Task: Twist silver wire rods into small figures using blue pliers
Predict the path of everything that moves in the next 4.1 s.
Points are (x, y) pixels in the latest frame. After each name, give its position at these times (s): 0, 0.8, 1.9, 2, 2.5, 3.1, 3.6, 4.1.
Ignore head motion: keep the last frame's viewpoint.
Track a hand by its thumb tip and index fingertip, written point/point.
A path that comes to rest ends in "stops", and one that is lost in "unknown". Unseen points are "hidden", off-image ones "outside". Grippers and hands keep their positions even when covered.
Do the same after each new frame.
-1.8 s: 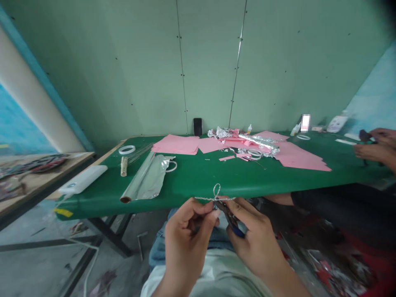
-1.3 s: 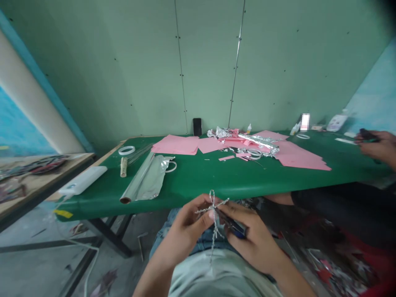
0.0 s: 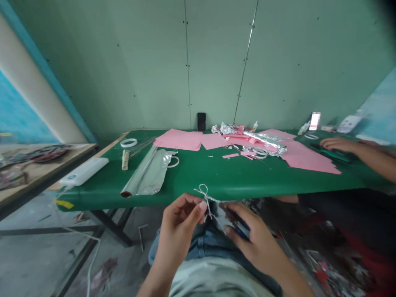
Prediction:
twisted silver wire figure: (207, 202) (221, 193) (223, 209) (227, 214) (226, 208) (233, 217) (236, 214) (226, 215)
blue-handled pliers: (237, 224) (244, 204) (259, 204) (252, 210) (242, 213) (244, 225) (243, 226) (240, 227)
left hand: (209, 203)/(205, 210) (225, 202)/(221, 209) (212, 194)/(211, 197) (214, 194)/(212, 199) (211, 190)/(210, 195) (221, 196)/(220, 206) (224, 197)/(221, 206) (212, 195)/(215, 212)
right hand: (226, 226)/(220, 207) (228, 198)/(231, 191) (252, 206)/(236, 187) (247, 211)/(230, 190) (237, 217)/(222, 194) (235, 225)/(218, 206) (234, 222)/(221, 213) (233, 228)/(216, 210)

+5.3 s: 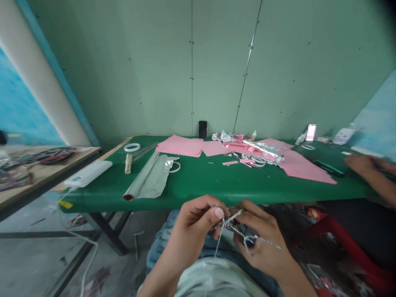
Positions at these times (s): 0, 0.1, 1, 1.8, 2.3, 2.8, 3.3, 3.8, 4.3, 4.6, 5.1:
twisted silver wire figure: (234, 229) (231, 225) (229, 204) (223, 194) (224, 194) (224, 196) (223, 198) (221, 198) (218, 196) (216, 198) (214, 207)
blue-handled pliers: (244, 234) (242, 232) (268, 214) (231, 224) (230, 221) (231, 220) (230, 225) (232, 222) (229, 226) (250, 248) (265, 210)
left hand: (226, 206)/(226, 221) (223, 202)/(225, 216) (219, 199)/(216, 203) (212, 201)/(213, 207) (215, 199)/(216, 194) (217, 198)/(217, 198) (213, 196)/(213, 203) (218, 203)/(217, 205) (217, 201)/(214, 207) (216, 200)/(215, 198) (224, 208)/(223, 213)
right hand: (237, 230)/(224, 222) (235, 228)/(222, 219) (245, 202)/(248, 197) (226, 218)/(219, 201) (230, 216)/(219, 200) (230, 218)/(218, 203) (226, 226)/(212, 220) (231, 222)/(217, 206) (225, 224)/(214, 208) (241, 236)/(229, 219) (243, 202)/(244, 188)

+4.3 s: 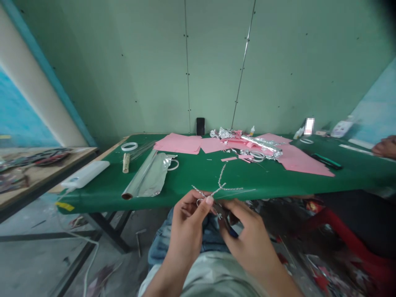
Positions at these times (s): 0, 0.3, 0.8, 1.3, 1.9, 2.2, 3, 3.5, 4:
twisted silver wire figure: (215, 192) (213, 195) (211, 204) (215, 202) (212, 207) (217, 210) (220, 212) (215, 209) (219, 215)
blue-handled pliers: (226, 222) (247, 243) (262, 204) (246, 198) (251, 212) (243, 219) (237, 219) (244, 214) (242, 208)
left hand: (214, 197)/(210, 204) (213, 197)/(212, 194) (221, 204)/(220, 209) (221, 206)/(221, 203) (217, 207)/(216, 208) (221, 211)/(221, 214) (222, 216)/(223, 228) (219, 208)/(214, 210) (224, 211)/(217, 216)
right hand: (223, 220)/(211, 204) (239, 231)/(226, 215) (239, 197)/(240, 183) (228, 192)/(228, 190) (241, 209)/(230, 198) (236, 220)/(216, 205) (238, 216)/(217, 204) (239, 207)/(223, 193) (234, 204)/(222, 189)

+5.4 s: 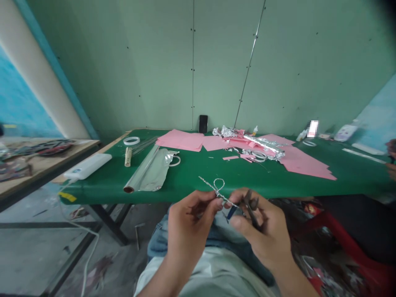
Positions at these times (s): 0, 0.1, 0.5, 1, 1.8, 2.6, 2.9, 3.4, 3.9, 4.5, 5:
twisted silver wire figure: (218, 196) (219, 197) (224, 206) (221, 211) (205, 165) (218, 174) (222, 186) (227, 201) (197, 171) (218, 199) (202, 172)
blue-handled pliers: (247, 210) (246, 210) (257, 206) (252, 203) (226, 164) (222, 163) stops
left hand: (221, 200)/(219, 201) (222, 202)/(221, 203) (226, 199)/(225, 207) (223, 197)/(220, 206) (203, 168)/(197, 170) (217, 180)/(210, 178) (217, 189)/(210, 190) (220, 203)/(221, 207) (195, 176)/(192, 174) (212, 202)/(207, 204) (199, 176)/(197, 175)
right hand: (230, 209)/(232, 203) (232, 202)/(234, 202) (235, 193)/(239, 195) (231, 201)/(232, 203) (212, 161)/(210, 158) (222, 178)/(221, 184) (216, 176)/(220, 183) (227, 192)/(230, 191) (204, 188)/(199, 192) (213, 185)/(212, 187) (206, 179)/(209, 189)

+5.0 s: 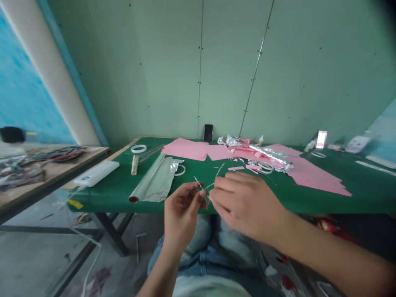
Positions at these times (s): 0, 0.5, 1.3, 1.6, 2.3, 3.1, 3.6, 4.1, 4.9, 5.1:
twisted silver wire figure: (209, 186) (214, 196) (211, 191) (214, 193) (221, 211) (210, 195) (210, 194) (212, 190) (219, 207) (208, 197)
left hand: (206, 190)/(204, 188) (209, 202)/(205, 198) (206, 194)/(203, 194) (209, 198)/(206, 196) (214, 213)/(215, 214) (206, 202)/(202, 200) (206, 201)/(209, 200) (208, 197)/(203, 195) (213, 211)/(214, 209) (204, 203)/(207, 195)
right hand: (213, 194)/(216, 204) (218, 198)/(224, 208) (216, 203)/(218, 210) (222, 207)/(219, 207) (223, 204)/(224, 206) (216, 191)/(217, 199) (221, 186)/(224, 194) (221, 196)/(219, 196) (225, 197)/(226, 203) (221, 186)/(223, 195)

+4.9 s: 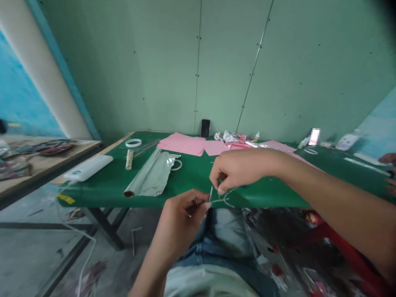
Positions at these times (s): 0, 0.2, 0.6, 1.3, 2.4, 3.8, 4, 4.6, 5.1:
twisted silver wire figure: (217, 200) (206, 191) (206, 186) (216, 193) (210, 188) (215, 194) (210, 192) (208, 197) (217, 200)
left hand: (211, 204)/(211, 203) (202, 197)/(205, 189) (203, 196)/(207, 199) (212, 192)/(213, 206) (204, 190)/(207, 204) (213, 198)/(212, 207) (209, 195)/(207, 205) (209, 192)/(203, 209) (212, 202)/(215, 208)
right hand: (223, 191)/(224, 197) (219, 180)/(221, 188) (217, 193)/(210, 192) (221, 192)/(219, 196) (219, 192)/(215, 199) (223, 199)/(217, 192) (214, 189)/(215, 190) (224, 200)/(220, 204) (221, 194)/(222, 198)

